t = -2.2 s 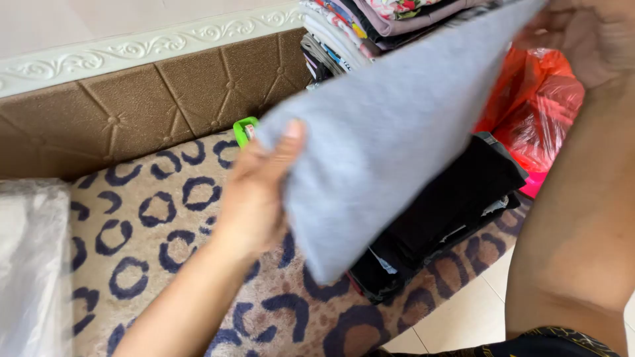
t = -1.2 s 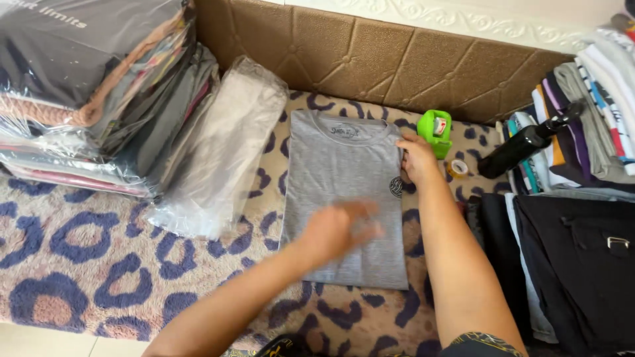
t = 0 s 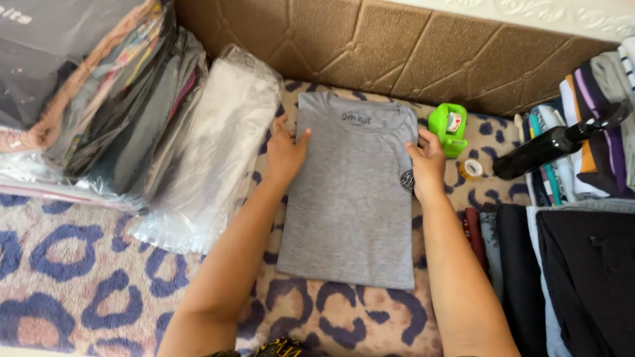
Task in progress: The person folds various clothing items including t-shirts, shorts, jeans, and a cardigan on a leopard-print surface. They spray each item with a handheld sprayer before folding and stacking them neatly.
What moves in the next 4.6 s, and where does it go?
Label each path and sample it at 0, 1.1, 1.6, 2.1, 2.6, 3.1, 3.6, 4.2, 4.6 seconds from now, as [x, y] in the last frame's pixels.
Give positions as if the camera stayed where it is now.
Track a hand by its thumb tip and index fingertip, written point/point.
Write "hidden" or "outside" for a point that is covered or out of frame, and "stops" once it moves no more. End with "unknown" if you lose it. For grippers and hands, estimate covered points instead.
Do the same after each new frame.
black spray bottle: [551, 147] [551, 147] [546, 139] [523, 172] [409, 290] [492, 162] [495, 123] stops
left hand: [308, 131]/[286, 119] [347, 196]/[312, 165] [292, 153]/[283, 135] [286, 151]/[281, 135] [284, 151]/[281, 135] [285, 148]/[283, 134] [285, 149]/[283, 135] [288, 157]/[286, 137] [490, 222]/[485, 188]
right hand: [406, 141]/[421, 127] [382, 199]/[409, 173] [543, 119]/[574, 118] [561, 143]/[606, 116] [384, 245]/[395, 248] [516, 119]/[542, 105] [514, 84]/[539, 78] [575, 151]/[563, 145] outside/[590, 222]

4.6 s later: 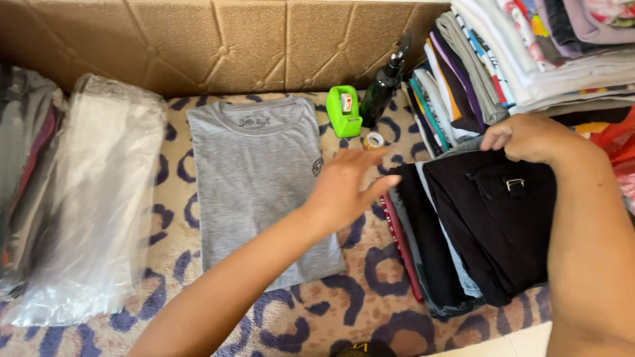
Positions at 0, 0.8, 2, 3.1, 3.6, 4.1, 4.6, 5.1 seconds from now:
folded black shorts with buckle: [496, 218] [496, 218] [502, 207] [379, 116] [264, 196] [277, 192] stops
left hand: [394, 181]/[385, 150] [443, 183]/[424, 159] [436, 182]/[420, 169] [262, 140]/[241, 123] [327, 276]/[334, 254] [239, 195]/[217, 194] [248, 200]/[207, 170] [230, 196]/[196, 167]
right hand: [529, 154]/[489, 151] [518, 143]/[529, 131] [542, 149]/[534, 140] [469, 2]/outside [326, 141]/[311, 122] [311, 144]/[318, 131] [313, 149]/[319, 125] [315, 150]/[314, 128]

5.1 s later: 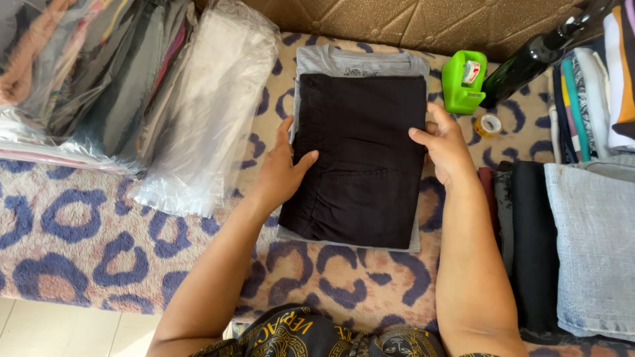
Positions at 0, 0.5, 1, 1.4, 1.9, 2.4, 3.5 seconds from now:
black spray bottle: [531, 61] [531, 61] [531, 61] [531, 61] [609, 51] [430, 253] [546, 56]
left hand: [315, 155]/[289, 118] [313, 153]/[286, 113] [366, 142]/[333, 102] [297, 108]/[291, 89] [294, 108]/[293, 91] [280, 107]/[286, 90] [280, 110]/[285, 95]
right hand: [409, 130]/[415, 106] [416, 131]/[416, 106] [369, 129]/[388, 101] [512, 63]/[607, 39] [618, 23]/outside [402, 217]/[414, 215] [562, 51]/[572, 41]

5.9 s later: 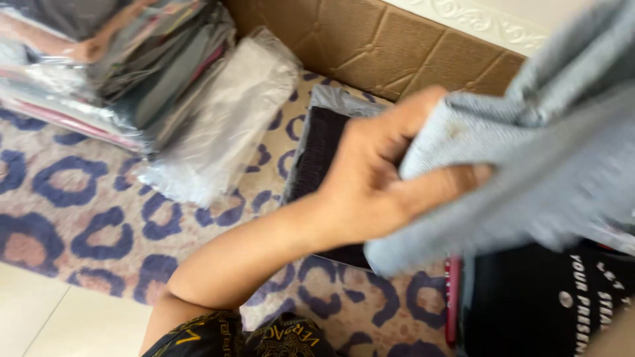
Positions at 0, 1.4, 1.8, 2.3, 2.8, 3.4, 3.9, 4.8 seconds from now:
folded light blue jeans: [526, 164] [375, 188] [372, 183] [366, 184] [368, 188] [296, 94] [216, 48] [291, 92]
left hand: [484, 184]/[497, 135] [332, 190]/[311, 172] [323, 189]/[308, 169] [336, 167]/[314, 155] [330, 132]/[329, 144] [251, 68]/[259, 74] [200, 65]/[173, 36] [233, 72]/[243, 72]
right hand: [597, 196]/[594, 186] [421, 172]/[445, 143] [423, 160]/[440, 143] [410, 166]/[430, 147] [415, 168]/[437, 145] [432, 155]/[439, 128] [347, 180]/[315, 175] [405, 201]/[421, 193]

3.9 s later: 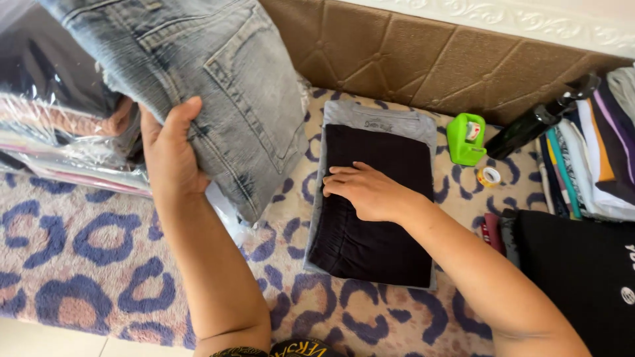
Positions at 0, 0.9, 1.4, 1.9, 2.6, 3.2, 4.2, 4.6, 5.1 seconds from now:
folded black shorts with buckle: [375, 210] [375, 210] [381, 206] [419, 176] [374, 230] [374, 217] [379, 214] [378, 210] [377, 203]
folded light blue jeans: [208, 84] [291, 114] [268, 112] [254, 105] [251, 111] [246, 115] [242, 111] stops
left hand: [194, 103]/[164, 77] [229, 103]/[239, 100] [193, 101]/[209, 96] [157, 104]/[165, 85] [127, 109]/[128, 97] [149, 118]/[148, 93] [152, 113]/[159, 91] [158, 112]/[160, 87] [161, 112]/[163, 87]
right hand: [358, 192]/[325, 191] [421, 205]/[436, 193] [422, 230]/[426, 193] [452, 185]/[440, 136] [372, 107]/[365, 108] [413, 175]/[427, 167] [415, 173]/[428, 171] [422, 166]/[429, 164] [411, 164]/[427, 136]

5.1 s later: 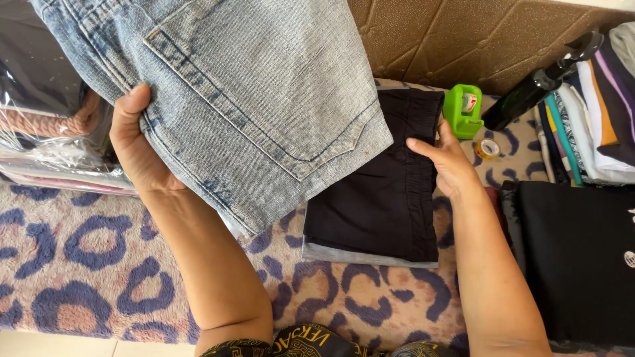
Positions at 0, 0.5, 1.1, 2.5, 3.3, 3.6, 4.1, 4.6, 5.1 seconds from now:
black spray bottle: [532, 89] [532, 89] [532, 89] [532, 89] [532, 89] [532, 89] [532, 89] [532, 89] [569, 81]
folded black shorts with buckle: [377, 186] [374, 190] [373, 201] hidden hidden hidden hidden hidden hidden
folded light blue jeans: [238, 89] [239, 94] [261, 105] [381, 172] [381, 171] [381, 169] [376, 179] stops
left hand: [141, 95]/[141, 66] [134, 95]/[133, 65] [155, 91]/[152, 65] [339, 136]/[315, 115] [341, 136]/[316, 82] [334, 135]/[297, 77] [363, 122]/[335, 98] [326, 113]/[306, 94] [307, 109]/[303, 97]
right hand: [413, 145]/[428, 115] [411, 145]/[406, 128] [412, 147]/[405, 131] [418, 171]/[430, 144] [420, 175]/[435, 144] [426, 175]/[452, 141] [376, 144]/[394, 117] [504, 88]/[583, 69] [574, 50]/[634, 8]

